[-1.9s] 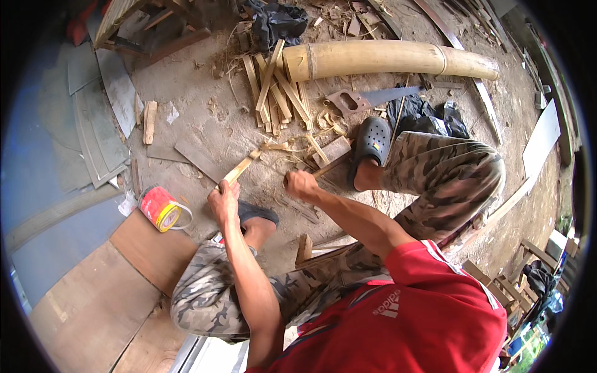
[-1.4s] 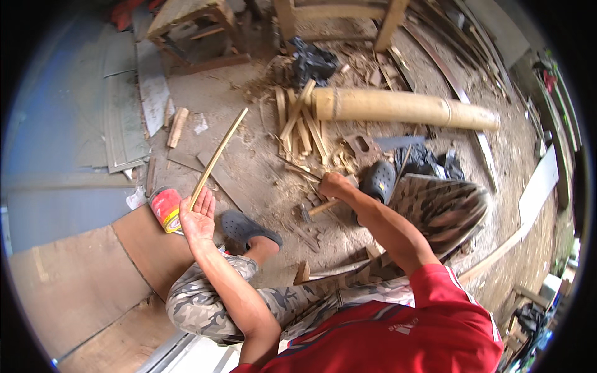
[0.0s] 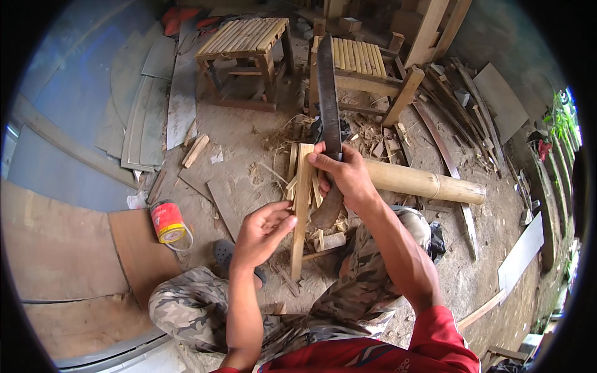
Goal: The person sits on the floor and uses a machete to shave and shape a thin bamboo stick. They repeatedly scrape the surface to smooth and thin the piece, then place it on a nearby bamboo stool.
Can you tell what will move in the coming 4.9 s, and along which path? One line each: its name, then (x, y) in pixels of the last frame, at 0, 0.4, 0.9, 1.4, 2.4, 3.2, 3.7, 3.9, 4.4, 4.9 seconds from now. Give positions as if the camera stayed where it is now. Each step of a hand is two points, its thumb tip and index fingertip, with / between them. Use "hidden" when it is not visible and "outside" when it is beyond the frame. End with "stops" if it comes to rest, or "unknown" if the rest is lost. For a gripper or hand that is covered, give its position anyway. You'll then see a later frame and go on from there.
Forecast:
machete with dark blade: (329, 126) (312, 132) (331, 137) (355, 159) (268, 212) (265, 219) (258, 231) (262, 228) (264, 229) (262, 233)
thin flat bamboo stick: (301, 210) (285, 214) (297, 215) (286, 193) (257, 224) stops
left hand: (292, 219)/(290, 205) (294, 209)/(292, 207) (295, 219)/(307, 223) (256, 217)/(257, 210) (247, 221)/(243, 220) (246, 225)/(243, 222) (250, 228)/(246, 224) (246, 227)/(242, 222) (251, 227)/(247, 223) (247, 230)/(243, 225)
right hand: (310, 156)/(316, 154) (298, 170)/(301, 173) (311, 158)/(314, 157) (338, 163)/(337, 169) (274, 237)/(278, 243) (272, 243)/(277, 249) (271, 248)/(276, 254) (274, 244)/(279, 248) (274, 246)/(277, 251) (275, 250)/(278, 254)

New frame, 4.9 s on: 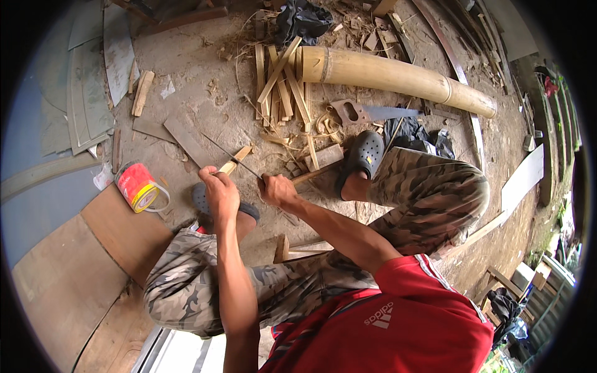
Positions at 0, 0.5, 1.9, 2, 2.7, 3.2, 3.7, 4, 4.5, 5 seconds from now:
machete with dark blade: (241, 164) (240, 166) (245, 174) (245, 175) (287, 150) (307, 53) (297, 83) (257, 106) (260, 90) (294, 134)
thin flat bamboo stick: (230, 165) (227, 167) (227, 167) (227, 168) (224, 146) (256, 100) (264, 124) (232, 162) (221, 180) (233, 170)
left hand: (218, 172)/(212, 167) (211, 176)/(204, 173) (212, 176)/(206, 173) (213, 175)/(207, 172) (197, 178)/(199, 167) (260, 171)/(263, 156) (258, 177)/(250, 146) (218, 148)/(217, 137) (203, 172)/(194, 169) (222, 169)/(228, 171)
right hand: (260, 181)/(266, 183) (263, 183)/(268, 184) (272, 188)/(279, 188) (273, 188)/(279, 187) (291, 164)/(298, 167) (282, 96)/(289, 91) (273, 148)/(278, 134) (257, 179)/(258, 173) (275, 153)/(274, 149) (302, 163)/(308, 162)

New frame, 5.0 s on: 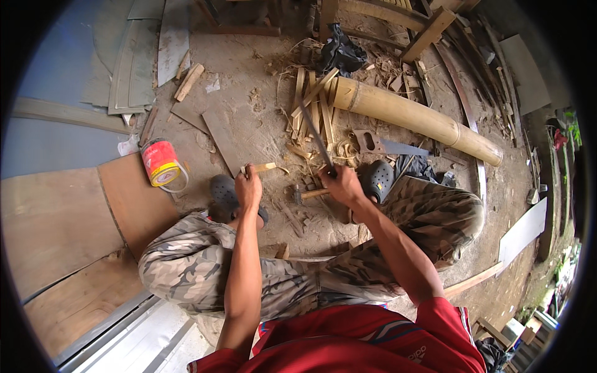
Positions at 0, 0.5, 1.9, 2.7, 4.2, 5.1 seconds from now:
machete with dark blade: (320, 146) (278, 169) (260, 159) (261, 171) (280, 139) (254, 164)
thin flat bamboo stick: (258, 168) (265, 165) (255, 164) (259, 162) (267, 151) (257, 159)
left hand: (249, 164)/(253, 169) (261, 161)/(260, 173) (248, 159)/(251, 168) (248, 159)/(252, 170) (261, 128)/(256, 138) (249, 152)/(256, 165)
right hand: (322, 171)/(326, 174) (287, 190)/(294, 194) (275, 184)/(280, 192) (277, 190)/(281, 194) (280, 171)/(287, 177) (275, 187)/(281, 190)

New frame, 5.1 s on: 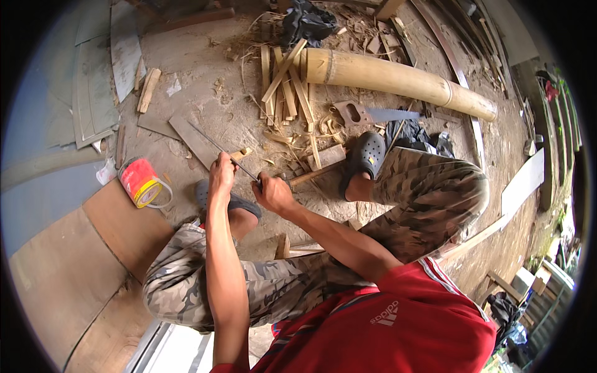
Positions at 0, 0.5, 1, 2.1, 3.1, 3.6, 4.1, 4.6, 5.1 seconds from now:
machete with dark blade: (233, 161) (253, 161) (250, 159) (225, 166) (258, 164) (260, 165) (237, 163) (225, 164) (241, 164)
left hand: (224, 152)/(234, 163) (229, 153)/(239, 165) (221, 151)/(232, 157) (210, 159)/(222, 161) (218, 144)/(226, 152) (220, 137)/(235, 155) (212, 141)/(233, 156) (207, 145)/(228, 158) (205, 146)/(228, 159)
right hand: (260, 182)/(267, 183) (260, 187)/(266, 193) (268, 179)/(274, 180) (255, 189)/(259, 190) (270, 189)/(275, 193) (279, 188)/(280, 190) (268, 186)/(272, 189) (259, 188)/(267, 189) (268, 190)/(272, 187)

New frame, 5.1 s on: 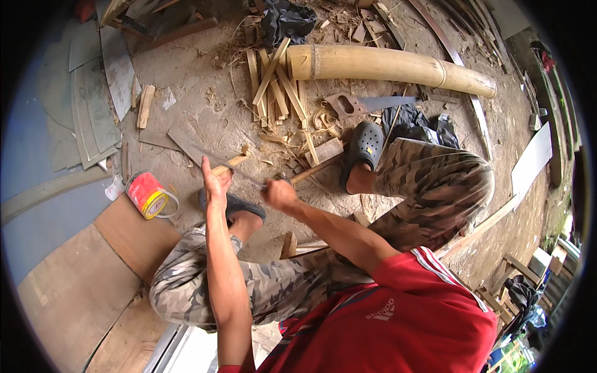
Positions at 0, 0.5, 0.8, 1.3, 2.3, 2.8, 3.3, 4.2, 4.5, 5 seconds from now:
machete with dark blade: (238, 172) (226, 177) (243, 174) (243, 168) (239, 180) (253, 175) (264, 168) (257, 174) (246, 168) (257, 174)
thin flat bamboo stick: (227, 166) (227, 172) (227, 175) (232, 174) (226, 176) (224, 178) (227, 177) stops
left hand: (199, 160)/(224, 168) (200, 169)/(224, 174) (204, 169)/(221, 171) (206, 174)/(224, 174) (193, 181)/(222, 179) (196, 177)/(224, 177) (202, 176)/(227, 175) (198, 169)/(226, 173) (200, 172)/(228, 173) (199, 175)/(226, 174)
right hand: (267, 193)/(272, 190) (258, 195)/(264, 191) (268, 191)/(272, 190) (267, 184)/(271, 183) (273, 188)/(275, 188) (276, 189)/(280, 191) (286, 185)/(288, 185) (274, 189)/(276, 190) (268, 185)/(272, 187) (279, 184)/(280, 182)

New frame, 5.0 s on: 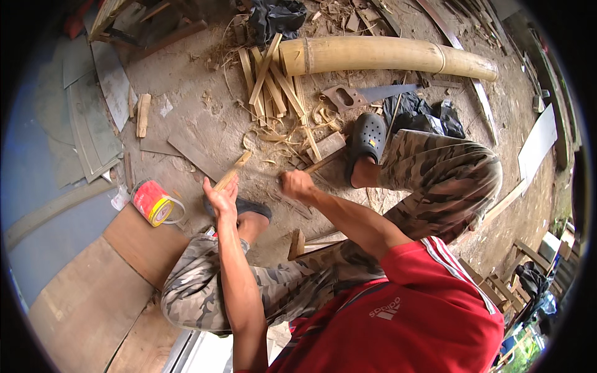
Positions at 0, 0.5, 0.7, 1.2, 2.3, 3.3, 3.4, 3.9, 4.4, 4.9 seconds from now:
machete with dark blade: (261, 173) (254, 179) (269, 170) (278, 169) (294, 3) (217, 212) (213, 171) (227, 178) (240, 167) (251, 152)
thin flat bamboo stick: (230, 174) (230, 172) (228, 176) (228, 174) (252, 100) (212, 147) (207, 155) (214, 167) (234, 169) (248, 176)
left hand: (202, 178)/(230, 174) (200, 177)/(228, 174) (200, 178)/(228, 177) (199, 174)/(228, 173) (240, 182)/(244, 159) (247, 224)/(253, 215) (241, 225)/(246, 215) (245, 227)/(246, 205) (261, 229)/(263, 218) (268, 241)/(266, 215)
right hand: (283, 182)/(285, 179) (288, 183)/(292, 182) (286, 183)/(291, 183) (297, 187)/(299, 185) (267, 73)/(284, 64) (277, 182)/(280, 167) (273, 165)/(283, 153) (283, 164)/(287, 153) (287, 155)/(297, 147) (291, 143)/(306, 137)

